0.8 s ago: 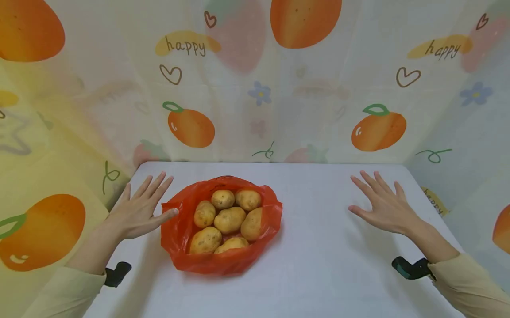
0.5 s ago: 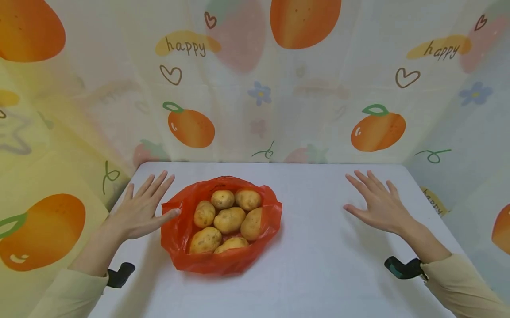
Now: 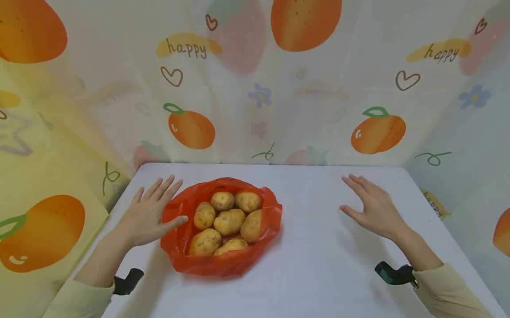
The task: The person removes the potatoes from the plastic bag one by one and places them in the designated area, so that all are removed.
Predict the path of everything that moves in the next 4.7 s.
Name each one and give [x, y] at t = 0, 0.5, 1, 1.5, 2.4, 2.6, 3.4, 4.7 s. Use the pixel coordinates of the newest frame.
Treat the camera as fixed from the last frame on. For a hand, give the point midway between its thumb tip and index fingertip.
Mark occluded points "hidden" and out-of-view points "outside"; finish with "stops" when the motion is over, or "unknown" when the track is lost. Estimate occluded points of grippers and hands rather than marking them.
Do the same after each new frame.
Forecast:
left hand: [181, 199] [188, 205] [192, 211] [190, 214] [187, 216] stops
right hand: [337, 193] [329, 193] [312, 194] [299, 194] [277, 199] [270, 200] [244, 212] [251, 218]

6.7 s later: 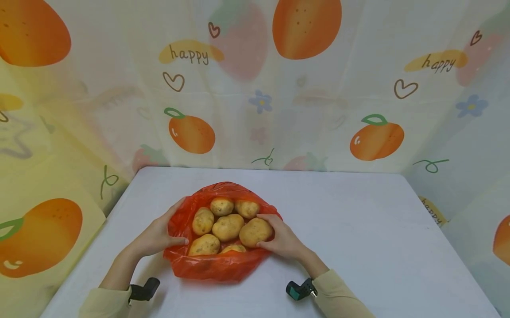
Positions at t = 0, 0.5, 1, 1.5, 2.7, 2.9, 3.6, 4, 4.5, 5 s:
yellow potato: [255, 232] [255, 232] [257, 226] [266, 217] [294, 196] [297, 194] [309, 194] stops
right hand: [252, 229] [251, 228] [253, 223] [263, 214] [291, 194] [294, 192] [306, 192] [308, 191] stops

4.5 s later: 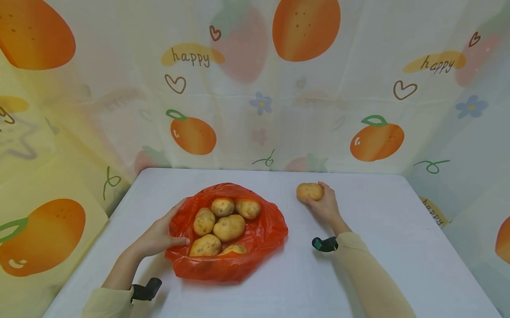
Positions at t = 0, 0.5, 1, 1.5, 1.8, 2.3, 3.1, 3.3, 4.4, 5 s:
right hand: [308, 190] [310, 189] [310, 189] [310, 189] [310, 189] [311, 187] [301, 188] [292, 191] [248, 218] [236, 234]

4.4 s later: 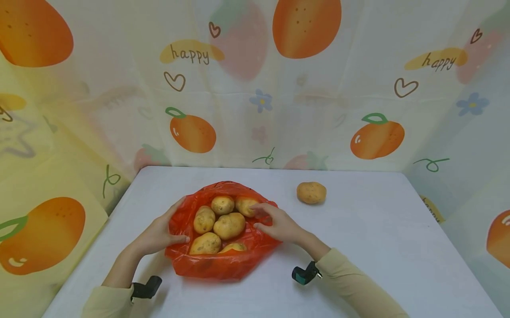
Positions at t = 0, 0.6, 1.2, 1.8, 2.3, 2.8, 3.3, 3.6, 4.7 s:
yellow potato: [233, 251] [233, 251] [233, 251] [232, 256] [231, 258] [231, 258] [233, 252] [235, 249] [249, 231]
right hand: [248, 216] [237, 233] [232, 244] [229, 250] [227, 255] [228, 257] [230, 251] [231, 247] [245, 228]

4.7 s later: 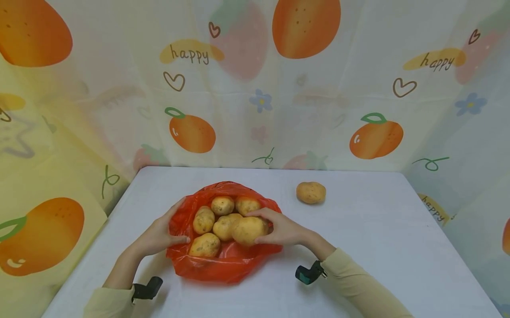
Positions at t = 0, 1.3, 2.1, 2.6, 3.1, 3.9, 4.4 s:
yellow potato: [249, 231] [293, 201] [316, 184] [329, 182] [336, 182] [340, 190] [339, 192]
right hand: [246, 228] [290, 201] [313, 184] [326, 181] [333, 179] [338, 186] [337, 188]

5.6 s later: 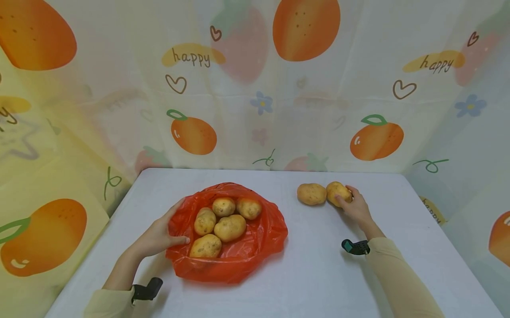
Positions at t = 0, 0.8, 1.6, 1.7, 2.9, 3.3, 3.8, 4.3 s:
right hand: [337, 190] [336, 189] [338, 181] [336, 180] [293, 184] [278, 190] [258, 201] [252, 207]

